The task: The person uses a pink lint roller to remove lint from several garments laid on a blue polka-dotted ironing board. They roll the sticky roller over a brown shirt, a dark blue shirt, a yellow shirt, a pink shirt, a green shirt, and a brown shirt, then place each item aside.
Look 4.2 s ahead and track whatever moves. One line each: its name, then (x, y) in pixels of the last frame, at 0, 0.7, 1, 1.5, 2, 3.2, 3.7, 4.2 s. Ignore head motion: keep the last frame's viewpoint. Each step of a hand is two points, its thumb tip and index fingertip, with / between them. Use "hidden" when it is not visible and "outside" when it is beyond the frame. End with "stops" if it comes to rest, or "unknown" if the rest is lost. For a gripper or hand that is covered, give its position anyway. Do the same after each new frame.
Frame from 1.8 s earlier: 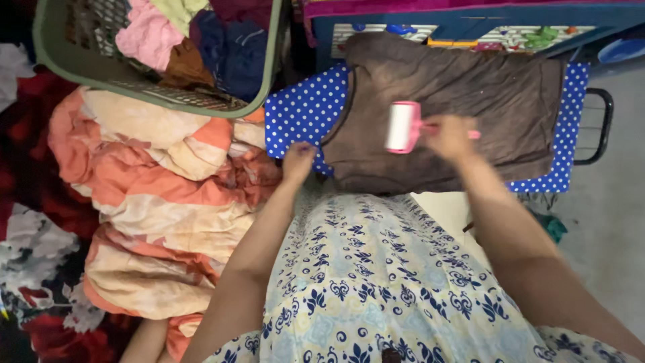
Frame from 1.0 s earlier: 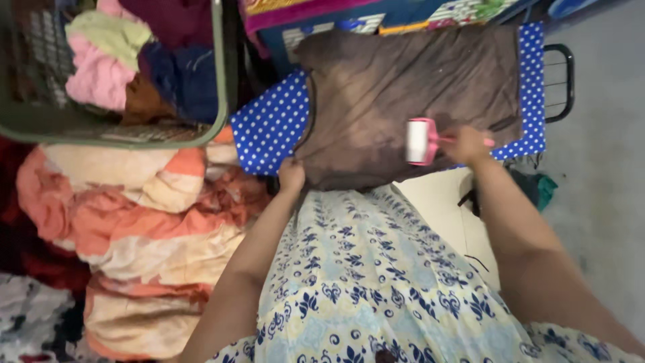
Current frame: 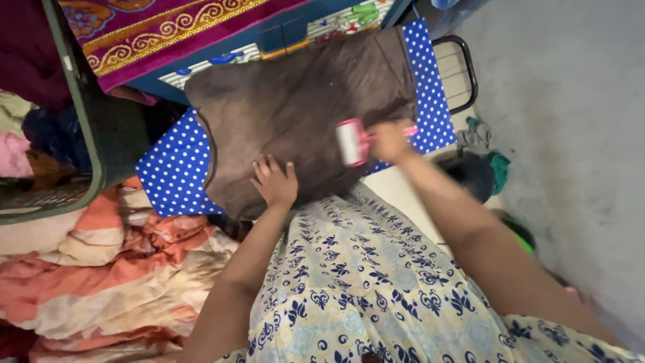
pink lint roller: (361, 140) (433, 93) (351, 112) (332, 90) (430, 54) (287, 108) (206, 153) (336, 112)
brown shirt: (304, 119) (303, 121) (300, 127) (302, 120) (305, 116) (310, 119) (311, 106) (292, 105)
left hand: (292, 165)/(270, 154) (330, 166)/(288, 141) (330, 174)/(308, 136) (315, 183)/(286, 139) (299, 170)/(270, 139) (231, 194)/(226, 195) (244, 197)/(244, 197) (183, 127)/(180, 117)
right hand: (367, 146)/(368, 138) (439, 97)/(446, 91) (353, 112)/(357, 107) (340, 91)/(342, 88) (430, 47)/(442, 48) (282, 107)/(291, 101) (217, 162)/(217, 136) (340, 128)/(347, 123)

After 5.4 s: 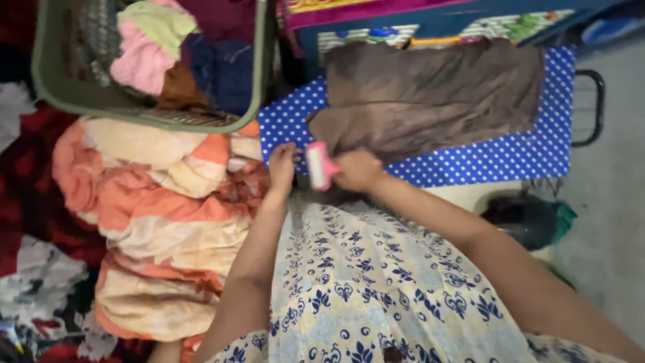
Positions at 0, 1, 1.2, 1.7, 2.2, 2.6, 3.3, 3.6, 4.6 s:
pink lint roller: (326, 166) (435, 159) (464, 167) (464, 116) (505, 136) (521, 197) (530, 67) (513, 146) (444, 102)
brown shirt: (428, 101) (410, 107) (407, 115) (406, 113) (411, 109) (419, 139) (429, 135) (423, 135) (422, 133)
left hand: (290, 148)/(294, 145) (322, 156)/(322, 147) (321, 170)/(313, 168) (346, 126)/(335, 124) (336, 122)/(323, 120) (337, 157)/(320, 142) (377, 155)/(364, 118) (364, 156)/(335, 128) (338, 150)/(328, 152)
right hand: (331, 176)/(335, 173) (450, 165)/(452, 161) (473, 174)/(478, 172) (469, 130)/(474, 133) (500, 151)/(503, 152) (517, 205)/(523, 210) (538, 75)/(548, 65) (521, 150)/(526, 142) (451, 111)/(453, 108)

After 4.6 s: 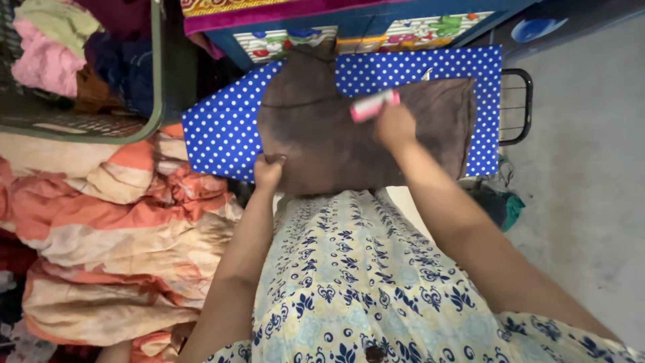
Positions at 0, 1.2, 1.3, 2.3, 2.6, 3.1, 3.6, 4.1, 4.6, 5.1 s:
pink lint roller: (377, 107) (250, 130) (304, 125) (364, 98) (284, 73) (346, 122) (346, 165) (404, 167) (532, 14) (464, 119)
brown shirt: (363, 136) (374, 134) (374, 132) (373, 135) (378, 131) (365, 153) (364, 165) (280, 153) (324, 96) (352, 90)
left hand: (282, 157)/(273, 159) (226, 151)/(228, 145) (225, 150)/(227, 144) (277, 158)/(277, 150) (275, 158)/(278, 151) (283, 159)/(267, 129) (295, 144)/(288, 129) (173, 76)/(168, 44) outside (243, 160)/(252, 153)
right hand: (383, 116)/(387, 112) (259, 131)/(259, 124) (310, 131)/(314, 122) (366, 104)/(376, 99) (283, 72)/(293, 72) (358, 125)/(360, 121) (352, 174)/(356, 174) (401, 189)/(395, 176) (517, 35)/(530, 38) (464, 129)/(470, 126)

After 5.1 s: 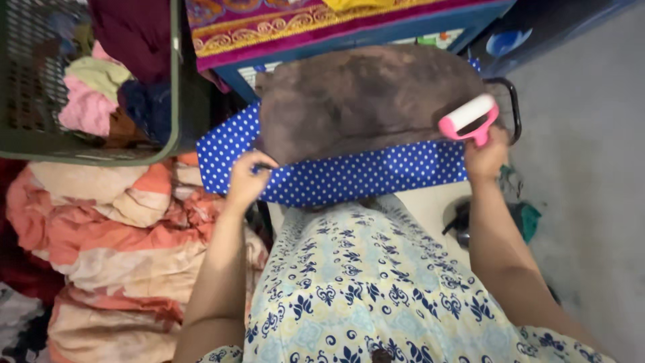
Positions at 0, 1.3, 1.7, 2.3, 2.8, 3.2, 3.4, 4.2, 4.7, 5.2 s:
pink lint roller: (472, 122) (440, 129) (338, 157) (292, 162) (285, 131) (335, 147) (374, 166) (412, 131) (458, 152) (325, 132)
brown shirt: (363, 103) (352, 122) (368, 117) (372, 122) (384, 130) (378, 129) (374, 128) (337, 142) (346, 149) (357, 155)
left hand: (265, 174)/(274, 167) (292, 182)/(274, 176) (289, 196)/(282, 198) (252, 193)/(254, 190) (272, 187)/(276, 187) (301, 176)/(281, 161) (306, 161)/(301, 155) (283, 185)/(263, 181) (278, 187)/(267, 187) (274, 185)/(260, 184)
right hand: (472, 132)/(478, 128) (446, 139)/(449, 135) (342, 160)/(342, 155) (302, 160)/(299, 154) (289, 135)/(294, 127) (344, 150)/(347, 144) (384, 172)/(387, 167) (411, 150)/(422, 141) (451, 163)/(465, 166) (336, 137)/(337, 123)

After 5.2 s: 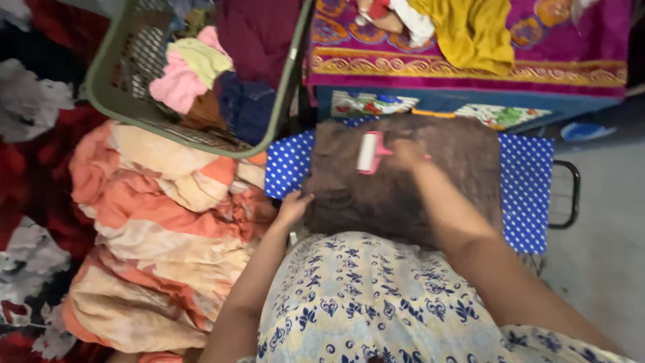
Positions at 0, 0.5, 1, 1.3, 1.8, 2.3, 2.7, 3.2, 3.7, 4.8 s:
pink lint roller: (376, 152) (392, 146) (338, 132) (430, 137) (346, 153) (447, 168) (368, 150) (456, 157) (366, 125) (364, 161)
brown shirt: (401, 182) (394, 183) (396, 172) (380, 171) (383, 167) (381, 170) (380, 165) (378, 168) (373, 164) (364, 174)
left hand: (314, 189)/(301, 185) (305, 195)/(298, 199) (326, 176)/(318, 152) (315, 162)/(312, 163) (301, 156)/(291, 155) (289, 159)/(290, 155) (324, 185)/(309, 156) (325, 188)/(306, 150) (334, 197)/(330, 150) (273, 166)/(272, 166)
right hand: (386, 160)/(389, 147) (390, 145)/(402, 138) (350, 138)/(352, 130) (425, 135)/(434, 118) (353, 158)/(353, 150) (443, 170)/(453, 164) (369, 152)/(374, 150) (455, 157)/(465, 151) (369, 120)/(375, 111) (364, 164)/(372, 151)

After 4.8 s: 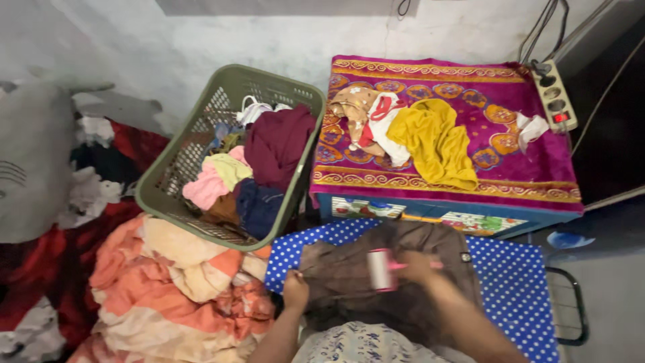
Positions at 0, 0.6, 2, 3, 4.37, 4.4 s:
pink lint roller: (388, 269) (332, 282) (463, 334) (482, 315) (460, 204) (470, 189)
brown shirt: (388, 282) (412, 284) (388, 281) (393, 280) (424, 245) (426, 234)
left hand: (299, 268)/(297, 268) (319, 284)/(318, 253) (335, 328)/(328, 269) (333, 297)/(326, 265) (411, 260)/(398, 230) (409, 257)/(391, 223)
right hand: (388, 272)/(396, 259) (341, 286)/(346, 282) (459, 334)/(474, 331) (470, 322)/(474, 326) (434, 233)/(432, 211) (438, 222)/(438, 199)

